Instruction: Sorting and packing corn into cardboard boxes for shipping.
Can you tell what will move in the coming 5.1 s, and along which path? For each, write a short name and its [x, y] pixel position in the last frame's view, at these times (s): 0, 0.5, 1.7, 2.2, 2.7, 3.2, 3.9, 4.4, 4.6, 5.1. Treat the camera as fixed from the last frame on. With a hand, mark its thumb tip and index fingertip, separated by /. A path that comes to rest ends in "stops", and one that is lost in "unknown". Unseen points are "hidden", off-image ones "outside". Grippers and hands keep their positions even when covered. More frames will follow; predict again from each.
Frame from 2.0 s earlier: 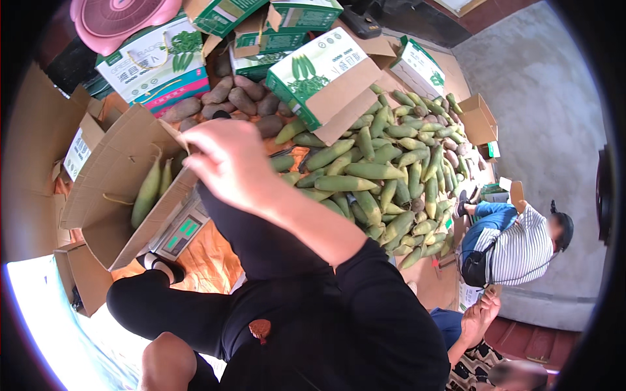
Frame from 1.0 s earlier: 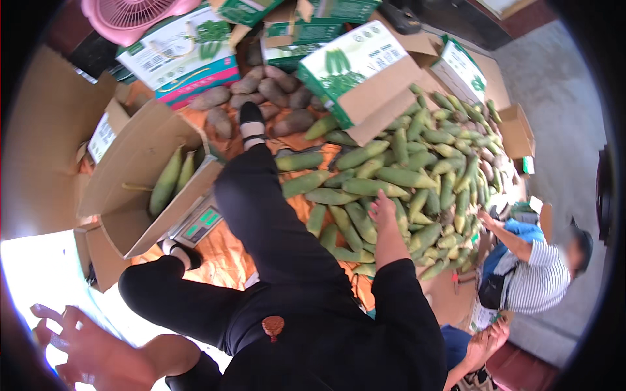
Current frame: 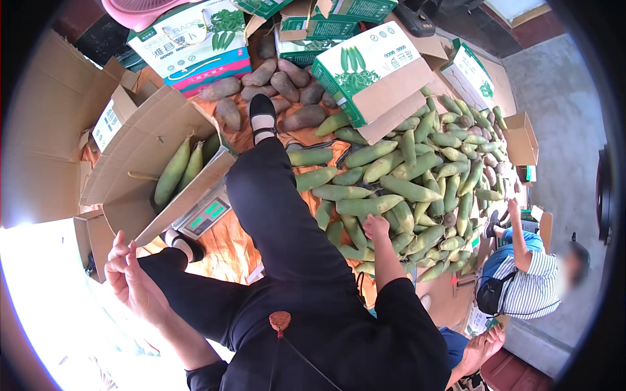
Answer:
long green vegetable with pale tip: [368, 205] [358, 209] [358, 209] [358, 209] [358, 209] [358, 209] [358, 209] [358, 209] [358, 209] [352, 205]
left hand: [125, 264]/[127, 265] [86, 232]/[110, 229] [95, 223]/[109, 218] [92, 225]/[106, 221] [92, 228]/[107, 222] [88, 231]/[101, 224] [103, 215]/[98, 213] stops
right hand: [368, 215]/[367, 217] [365, 221]/[365, 224] [358, 170]/[356, 166] [214, 94]/[217, 85] [213, 115]/[228, 112] [215, 116]/[228, 114] [228, 69]/[234, 70] [371, 193]/[375, 181] [372, 214]/[370, 199] [367, 213]/[366, 196]

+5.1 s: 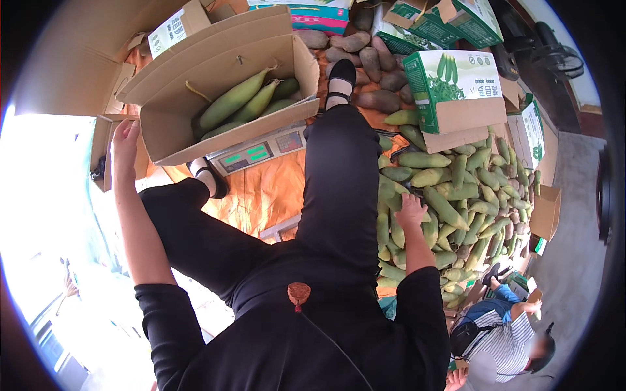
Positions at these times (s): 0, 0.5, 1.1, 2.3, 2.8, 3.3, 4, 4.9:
green-and-white cardboard box with produce: [225, 90] [225, 90] [225, 90] [225, 90] [232, 90] [239, 81] [128, 167] [251, 313]
long green vegetable with pale tip: [396, 201] [390, 68] [222, 122] [222, 121] [221, 122] [244, 110] [168, 164] [250, 319]
left hand: [135, 121]/[128, 118] [146, 122]/[136, 119] [146, 126]/[140, 124] [150, 127]/[145, 129] [162, 131]/[159, 144] [174, 129]/[173, 132] [137, 222]/[143, 226] [244, 354]/[246, 352]
right hand: [399, 213]/[404, 197] [398, 103]/[413, 62] [212, 86]/[209, 49] [316, 62]/[337, 64] [312, 67]/[333, 67] [328, 62]/[339, 59] [164, 75]/[176, 62] [200, 282]/[202, 272]

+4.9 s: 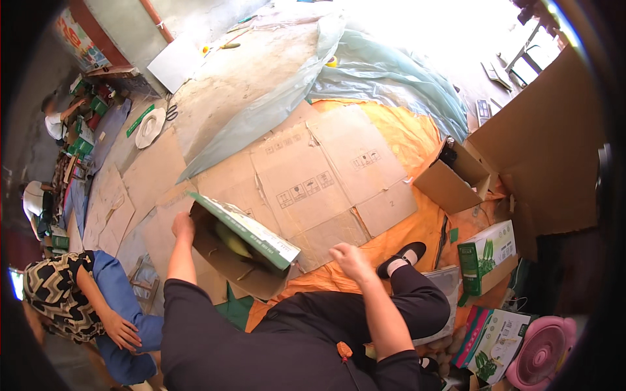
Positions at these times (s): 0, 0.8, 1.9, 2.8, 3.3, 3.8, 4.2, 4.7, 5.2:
green-and-white cardboard box with produce: [242, 244] [259, 252] stops
green-and-white cardboard box with yellow handles: outside outside outside outside outside outside hidden [503, 354] [487, 352]
left hand: [191, 216]/[190, 217] [328, 273]/[328, 265] [251, 258]/[252, 250] [441, 328]/[449, 328] [440, 327]/[448, 328] [444, 329]/[453, 330] [447, 327]/[456, 328] [485, 328]/[496, 330] [450, 316]/[471, 315]
right hand: [331, 254]/[335, 252] [478, 296]/[479, 291] [443, 333]/[447, 332] outside outside outside unknown

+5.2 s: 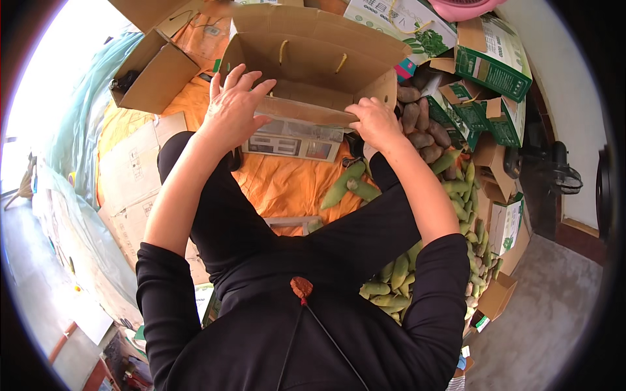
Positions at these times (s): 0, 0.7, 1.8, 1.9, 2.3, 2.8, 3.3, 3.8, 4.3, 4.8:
green-and-white cardboard box with yellow handles: [308, 73] [363, 80] [324, 70] [324, 70] [318, 74] [317, 73] [327, 77] [373, 95] [369, 91] [366, 90]
long green vegetable: hidden hidden [411, 191] [434, 180] [406, 55] [272, 101] [309, 99] stops
left hand: [262, 116]/[272, 78] [263, 115]/[282, 81] [263, 115]/[269, 111] [265, 115]/[271, 111] [258, 118]/[268, 117] [265, 119]/[271, 116] [256, 114]/[269, 111] [275, 116]/[285, 94] [267, 116]/[274, 95] [264, 115]/[271, 93]
right hand: [355, 122]/[354, 115] [405, 203]/[408, 201] [414, 191]/[430, 186] [436, 184]/[454, 177] [408, 78]/[432, 38] [288, 110]/[283, 95] [394, 67]/[396, 44] [380, 226]/[383, 224] [369, 227]/[367, 228] [363, 216]/[364, 215]

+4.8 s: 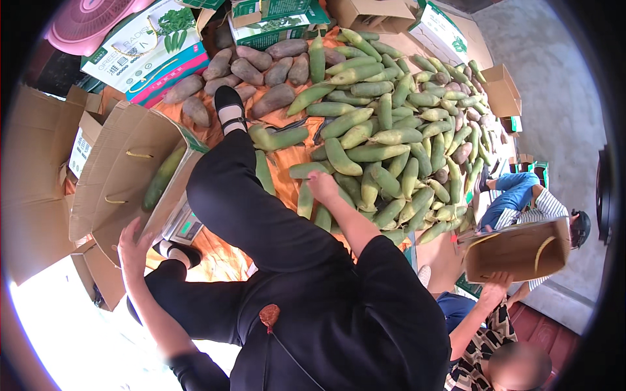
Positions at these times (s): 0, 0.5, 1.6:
plump green vegetable: [385, 181] [386, 186] [336, 107]
left hand: [148, 237]/[137, 219] [148, 233]/[138, 213] [158, 234]/[152, 218]
right hand: [310, 181]/[311, 179] [359, 180]/[365, 167] [344, 127]/[369, 87]

